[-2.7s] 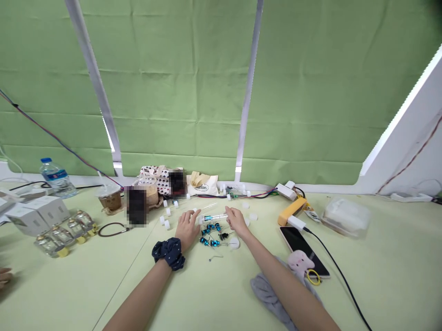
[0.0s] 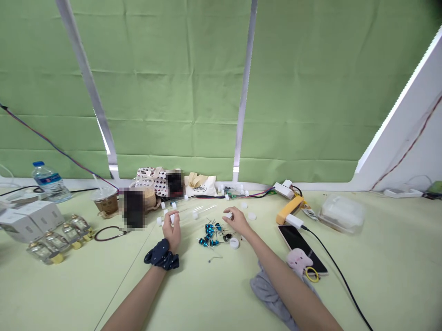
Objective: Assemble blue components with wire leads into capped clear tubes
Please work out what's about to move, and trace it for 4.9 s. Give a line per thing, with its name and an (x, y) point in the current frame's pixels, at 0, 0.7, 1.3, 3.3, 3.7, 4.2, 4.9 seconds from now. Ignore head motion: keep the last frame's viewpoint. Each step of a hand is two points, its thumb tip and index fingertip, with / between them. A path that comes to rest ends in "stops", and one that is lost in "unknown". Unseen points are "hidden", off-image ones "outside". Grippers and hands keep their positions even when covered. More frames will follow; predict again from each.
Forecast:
clear tube with white cap: hidden (235, 197) (235, 197) (202, 222) (201, 222) (190, 224) (184, 215)
white plastic cap: hidden hidden hidden (215, 221) (216, 222) (224, 225) (239, 208)
green component with wire leads: hidden hidden (232, 197) (195, 223) (200, 223) (211, 227) hidden
left hand: (178, 215)/(179, 213) (182, 219)/(185, 213) (186, 220)/(187, 213) unknown
right hand: (226, 218)/(225, 214) (247, 201)/(242, 191) (247, 199)/(242, 195) (216, 226)/(207, 221) (224, 225)/(211, 225) (231, 229)/(221, 231) (243, 211)/(237, 210)

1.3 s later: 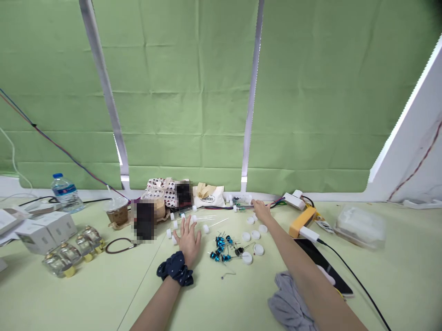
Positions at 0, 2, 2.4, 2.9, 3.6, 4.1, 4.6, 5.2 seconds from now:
clear tube with white cap: (244, 208) (214, 233) (213, 234) (201, 236) (195, 226) hidden hidden hidden
clear tube with white cap: hidden hidden hidden hidden hidden (240, 202) (234, 207) (225, 216)
white plastic cap: hidden (227, 233) (228, 234) (236, 238) (250, 219) hidden hidden hidden
green component with wire leads: (242, 208) (208, 234) (212, 234) (222, 240) hidden hidden hidden hidden
right hand: (257, 209)/(252, 205) (229, 239)/(220, 233) (236, 237)/(223, 237) (243, 242)/(233, 243) (255, 222)/(248, 221) (250, 204)/(245, 195) unknown

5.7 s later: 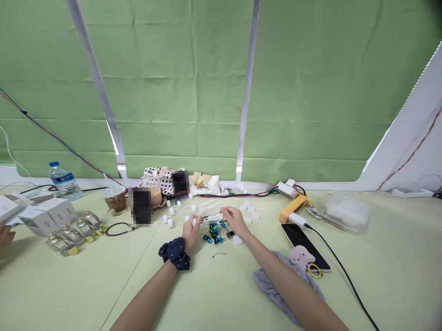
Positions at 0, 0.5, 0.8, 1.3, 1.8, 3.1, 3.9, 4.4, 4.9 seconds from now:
clear tube with white cap: (209, 218) (205, 218) (204, 217) (195, 217) (187, 217) hidden hidden hidden hidden
clear tube with white cap: hidden hidden hidden hidden hidden (233, 190) (208, 207) (211, 215) (210, 216)
white plastic cap: (223, 216) (220, 217) (220, 215) (228, 217) (242, 209) hidden hidden hidden hidden
white plastic cap: hidden hidden hidden hidden hidden hidden (218, 198) (224, 210) (225, 213)
dark component with wire leads: (205, 219) (198, 219) (200, 218) (214, 223) hidden hidden hidden hidden hidden
green component with wire leads: hidden hidden hidden hidden hidden (231, 191) (205, 208) (208, 216) (204, 216)
left hand: (201, 218)/(200, 223) (191, 213)/(192, 226) (192, 213)/(193, 224) unknown
right hand: (223, 209)/(221, 213) (220, 218)/(212, 214) (223, 217)/(213, 218) (230, 216)/(223, 217) (240, 210)/(240, 210) (243, 190)/(241, 187) (217, 196)/(218, 200) (224, 202)/(223, 208) (224, 208)/(223, 208)

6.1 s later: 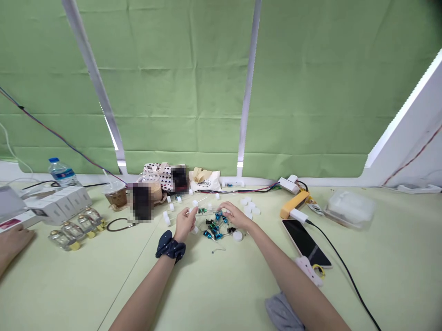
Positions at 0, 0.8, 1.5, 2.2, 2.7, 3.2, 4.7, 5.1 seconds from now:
clear tube with white cap: (207, 211) (194, 211) hidden hidden hidden hidden hidden hidden
clear tube with white cap: hidden hidden (173, 198) (170, 198) (171, 196) (189, 188) (184, 204) (198, 213)
white plastic cap: (223, 211) (232, 212) (240, 192) hidden hidden hidden hidden hidden
green component with wire leads: (202, 211) (219, 214) hidden hidden hidden hidden hidden hidden
blue component with wire leads: hidden hidden hidden hidden (174, 198) (195, 189) (190, 206) (203, 215)
left hand: (197, 208)/(194, 214) (187, 205)/(186, 208) (183, 210)/(184, 204) (200, 222)/(197, 210) (195, 222)/(195, 214) (185, 213)/(177, 202) (187, 212)/(184, 207) (202, 220)/(198, 215)
right hand: (225, 214)/(218, 212) (232, 217)/(229, 216) (239, 194)/(238, 193) (177, 198)/(178, 194) (182, 193)/(181, 191) (201, 177)/(198, 178) (191, 190)/(186, 182) (214, 198)/(217, 208)

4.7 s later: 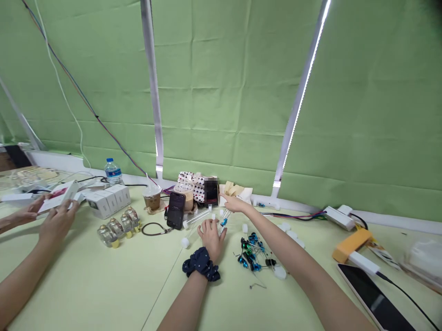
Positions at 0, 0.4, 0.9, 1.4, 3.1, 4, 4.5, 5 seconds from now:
clear tube with white cap: (225, 220) (249, 237) (258, 250) (254, 245) (234, 228) hidden hidden hidden
clear tube with white cap: (266, 205) (266, 205) (266, 205) (266, 205) (266, 205) (265, 205) (275, 208) (252, 242)
white plastic cap: hidden (259, 228) (265, 242) (268, 238) (287, 230) hidden hidden hidden
white plastic cap: hidden hidden hidden hidden (281, 208) (275, 206) (288, 206) (268, 243)
blue component with wire leads: (224, 222) (243, 236) (247, 245) (240, 241) hidden hidden hidden hidden
blue component with wire leads: hidden hidden hidden hidden (265, 205) (261, 205) (272, 208) (248, 241)
left hand: (223, 229)/(220, 222) (243, 242)/(238, 234) (242, 238)/(240, 250) (236, 233)/(234, 240) (222, 224)/(219, 221) (220, 239)/(227, 233) (229, 238)/(229, 233) (246, 247)/(243, 233)
right hand: (227, 204)/(222, 194) (257, 218)/(258, 230) (268, 238)/(261, 238) (269, 241)/(264, 234) (287, 231)/(285, 228) (276, 208)/(272, 205) (284, 204)/(286, 205) (265, 229)/(265, 241)

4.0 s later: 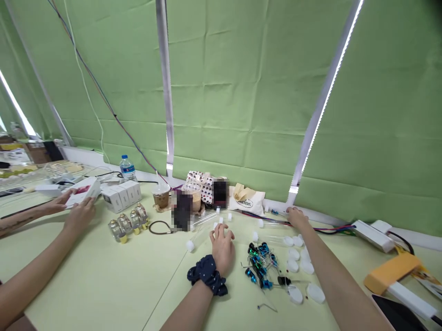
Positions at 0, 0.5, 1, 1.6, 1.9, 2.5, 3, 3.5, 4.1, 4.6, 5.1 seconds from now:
clear tube with white cap: (278, 212) (291, 217) (263, 255) (256, 252) (256, 248) (257, 250) (239, 243) (233, 236) (238, 228) hidden hidden
white plastic cap: (290, 214) (307, 217) (282, 259) (279, 258) (279, 255) (284, 264) (285, 260) (295, 263) (317, 249) hidden hidden
blue component with wire leads: (274, 211) (288, 218) (257, 254) (254, 251) (246, 247) (253, 250) (269, 253) (272, 253) hidden hidden hidden
left hand: (226, 246)/(234, 240) (236, 246)/(236, 240) (255, 260)/(252, 243) (247, 243)/(242, 250) (240, 236)/(236, 247) (240, 236)/(242, 246) (236, 234)/(231, 237) (224, 227)/(223, 228) (231, 239)/(235, 230) (234, 242)/(239, 226) (253, 255)/(253, 244)
right hand: (291, 217)/(286, 212) (302, 214)/(304, 214) (278, 241)/(278, 256) (277, 248)/(270, 245) (273, 256)/(270, 244) (270, 264)/(261, 251) (278, 260)/(273, 257) (284, 259)/(275, 254) (307, 245)/(310, 246) (294, 244)/(291, 236) (302, 244)/(296, 242)

